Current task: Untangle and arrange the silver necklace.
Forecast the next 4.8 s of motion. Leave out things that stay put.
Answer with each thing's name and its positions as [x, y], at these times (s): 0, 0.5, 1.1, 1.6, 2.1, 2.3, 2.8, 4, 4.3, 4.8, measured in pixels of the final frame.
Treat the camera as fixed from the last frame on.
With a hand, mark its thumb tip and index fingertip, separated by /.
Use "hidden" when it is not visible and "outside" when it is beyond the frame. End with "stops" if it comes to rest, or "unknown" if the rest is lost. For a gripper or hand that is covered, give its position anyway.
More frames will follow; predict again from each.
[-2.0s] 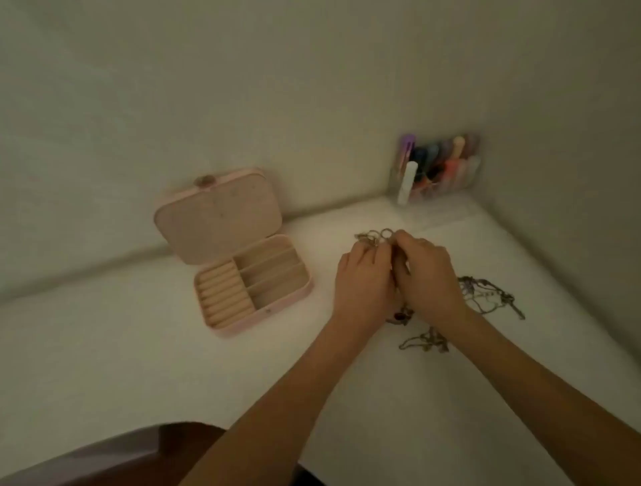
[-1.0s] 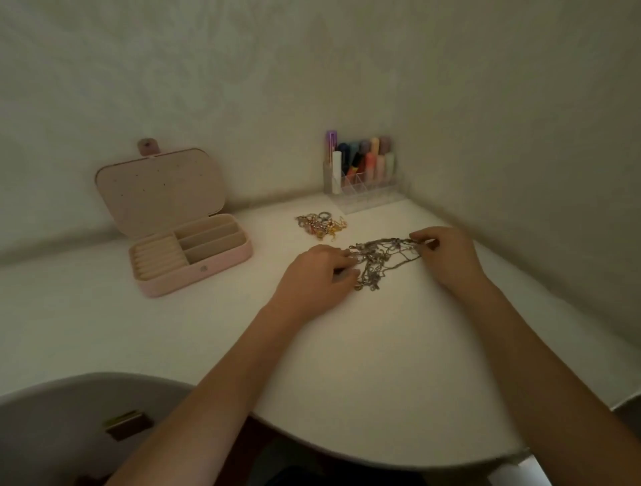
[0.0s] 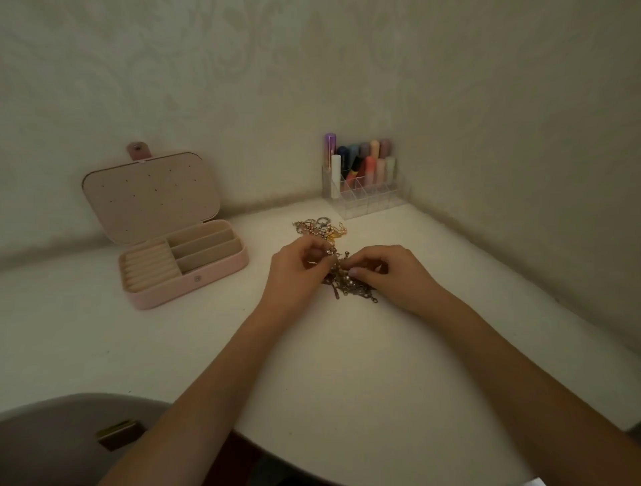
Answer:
silver necklace: hidden hidden [379, 243] [381, 251] [379, 253] [373, 250] [365, 243] [349, 231] [347, 237] [346, 248]
tangled bunch of chains: [348, 279] [355, 282] [360, 284] [342, 290] [311, 290] stops
left hand: [332, 258]/[333, 252] [344, 267]/[337, 256] [349, 261]/[348, 255] [336, 287]/[327, 255] [355, 250]/[367, 247] [348, 245]/[345, 258] [318, 215]/[324, 234] [322, 207]/[357, 219] [349, 222]/[356, 266] [287, 209]/[314, 230]
right hand: [349, 269]/[341, 265] [342, 253]/[344, 254] [387, 214]/[378, 220] [393, 212]/[383, 216] [374, 229]/[373, 222] [386, 224]/[385, 220] [388, 219]/[388, 218] [381, 216]/[372, 215] [344, 262]/[325, 241] [374, 225]/[362, 228]

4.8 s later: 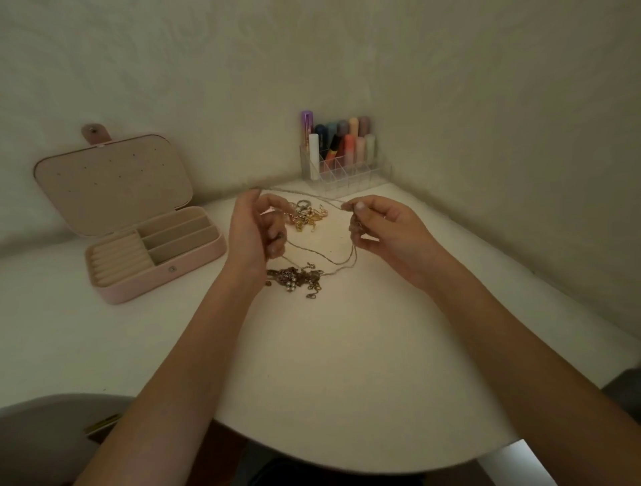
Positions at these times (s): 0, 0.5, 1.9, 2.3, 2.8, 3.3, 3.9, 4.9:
silver necklace: [325, 230] [345, 239] [336, 239] [343, 237] [345, 241] [350, 234] [353, 214] [379, 226]
left hand: [262, 193]/[291, 213] [337, 226]/[338, 222] [336, 228]/[336, 232] [349, 228]/[348, 233] [345, 226]/[348, 231] [351, 238]/[341, 230] [332, 228]/[326, 220] [323, 229]/[317, 229]
right hand: [353, 206]/[341, 210] [342, 214]/[340, 211] [337, 217]/[340, 225] [341, 213]/[345, 220] [345, 214]/[342, 216] [348, 209]/[344, 209] [372, 192]/[363, 183] [436, 207]/[435, 204]

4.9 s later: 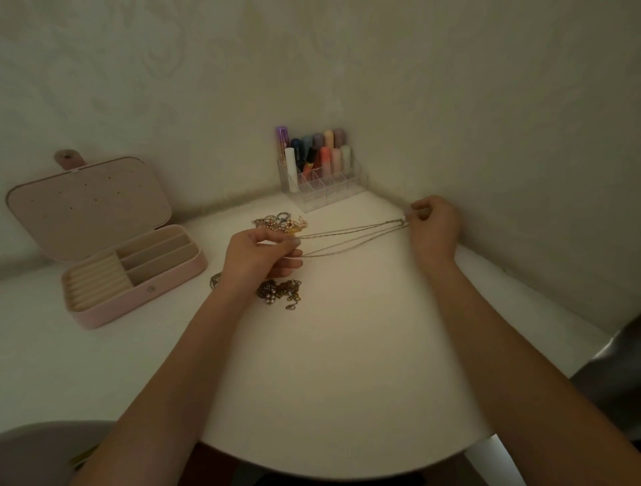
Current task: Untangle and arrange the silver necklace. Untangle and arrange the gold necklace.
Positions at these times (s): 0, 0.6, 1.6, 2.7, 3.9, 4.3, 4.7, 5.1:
silver necklace: [351, 235] [348, 240] [335, 265] stops
tangled bunch of chains: [272, 291] [272, 291] [272, 291] [231, 327] [226, 326] [221, 327] [208, 330] [209, 339]
left hand: [300, 240]/[295, 241] [303, 242]/[289, 242] [261, 261]/[240, 227] [199, 277]/[212, 288] [202, 286]/[214, 294] [199, 275]/[207, 282] [188, 275]/[193, 285] [236, 297]/[236, 285]
right hand: [410, 213]/[410, 209] [419, 211]/[414, 210] [321, 226]/[317, 198] [241, 300]/[239, 303] [258, 285]/[257, 266] [242, 289]/[253, 293] [231, 301]/[239, 304] [238, 276]/[240, 294]

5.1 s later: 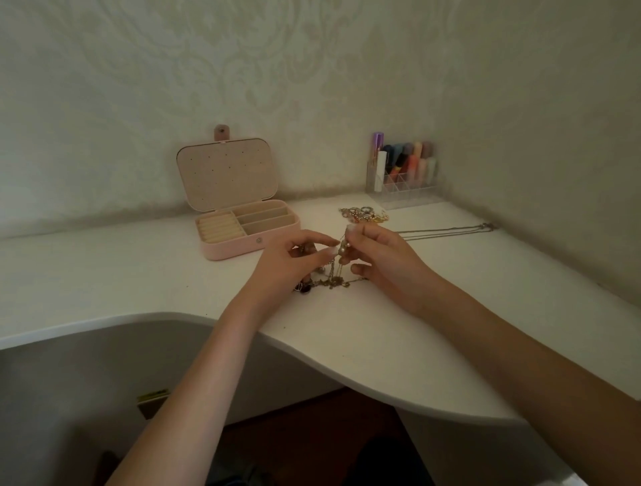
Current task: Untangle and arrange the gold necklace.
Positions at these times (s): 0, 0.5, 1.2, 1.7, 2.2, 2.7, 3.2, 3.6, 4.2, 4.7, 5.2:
gold necklace: [340, 261] [356, 248] [357, 258] [358, 261] [350, 249] [359, 255] [367, 267] [372, 263] [389, 256] [396, 272] [399, 273]
tangled bunch of chains: [311, 277] [317, 279] [332, 280] [326, 280] [323, 273] [308, 277] [324, 283] [316, 280] [308, 279] [313, 254] [318, 242]
left hand: [338, 248]/[338, 240] [322, 240]/[319, 253] [353, 262]/[357, 261] [345, 250]/[345, 254] [325, 240]/[331, 253] [296, 232]/[303, 240] [336, 252]/[332, 240] [320, 233]/[322, 250] [320, 235]/[312, 238] [315, 256]/[324, 251] [321, 235]/[325, 247]
right hand: [343, 231]/[343, 245] [371, 202]/[365, 220] [356, 210]/[350, 229] [359, 208]/[353, 226] [361, 207]/[358, 226] [389, 196]/[390, 217] [367, 202]/[367, 221] [371, 202]/[363, 216] [402, 194]/[402, 205] [439, 192]/[438, 204] [425, 208]/[422, 208]

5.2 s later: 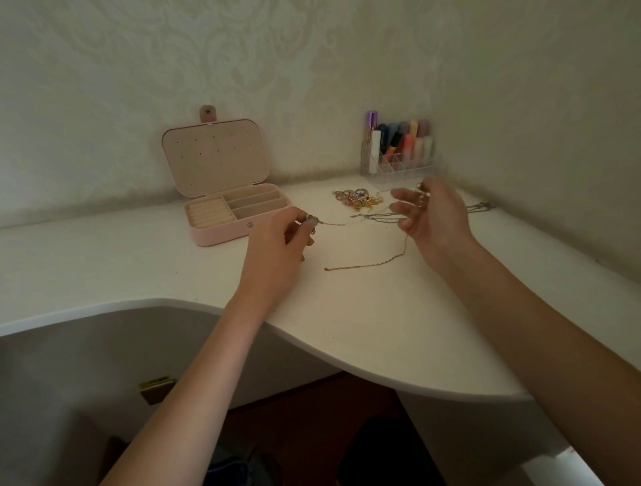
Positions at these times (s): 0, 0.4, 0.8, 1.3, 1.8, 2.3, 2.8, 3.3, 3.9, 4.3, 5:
gold necklace: [393, 255] [346, 256] [360, 258] [352, 251] [358, 245] [338, 258] [344, 260] [333, 263] [331, 264] [329, 262] [343, 251]
tangled bunch of chains: [309, 224] [298, 250] [296, 253] [298, 249] [292, 256] [299, 254] [295, 263] stops
left hand: [312, 217]/[316, 230] [304, 208]/[313, 221] [309, 215]/[308, 219] [303, 212]/[309, 218] [298, 207]/[307, 213] [315, 218]/[321, 224] [305, 207]/[315, 226] [303, 202]/[315, 229] [300, 201]/[311, 228] [328, 234]/[298, 232] [314, 234]/[313, 233]
right hand: [419, 187]/[416, 186] [325, 235]/[325, 238] [335, 214]/[336, 225] [339, 217]/[341, 227] [347, 213]/[347, 225] [325, 228]/[326, 228] [338, 215]/[351, 221] [316, 236]/[316, 242] [318, 236]/[323, 244] [323, 229]/[331, 241] [343, 212]/[344, 229]

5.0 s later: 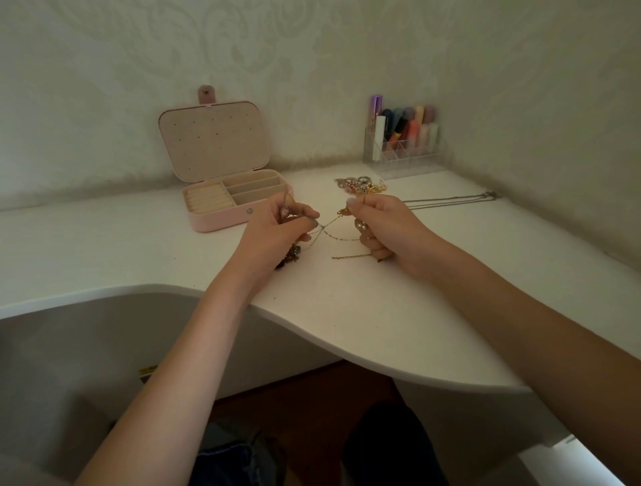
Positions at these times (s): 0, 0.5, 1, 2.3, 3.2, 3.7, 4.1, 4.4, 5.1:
gold necklace: [346, 238] [360, 241] [372, 248] [371, 237] [377, 235] [400, 220] [404, 195] [423, 198] [440, 220]
tangled bunch of chains: [293, 251] [291, 248] [290, 249] [277, 245] stops
left hand: [315, 221]/[315, 219] [297, 212]/[298, 208] [288, 213]/[281, 213] [358, 200]/[352, 198] [358, 197]/[361, 201] [387, 225]/[384, 218] [385, 215]/[391, 222] [374, 213]/[383, 221] [384, 208]/[383, 216]
right hand: [346, 199]/[347, 216] [336, 204]/[347, 229] [358, 204]/[367, 216] [357, 197]/[355, 203] [368, 194]/[373, 191] [411, 144]/[410, 132] [447, 130]/[450, 118] [478, 166]/[478, 154] [496, 210]/[491, 211]

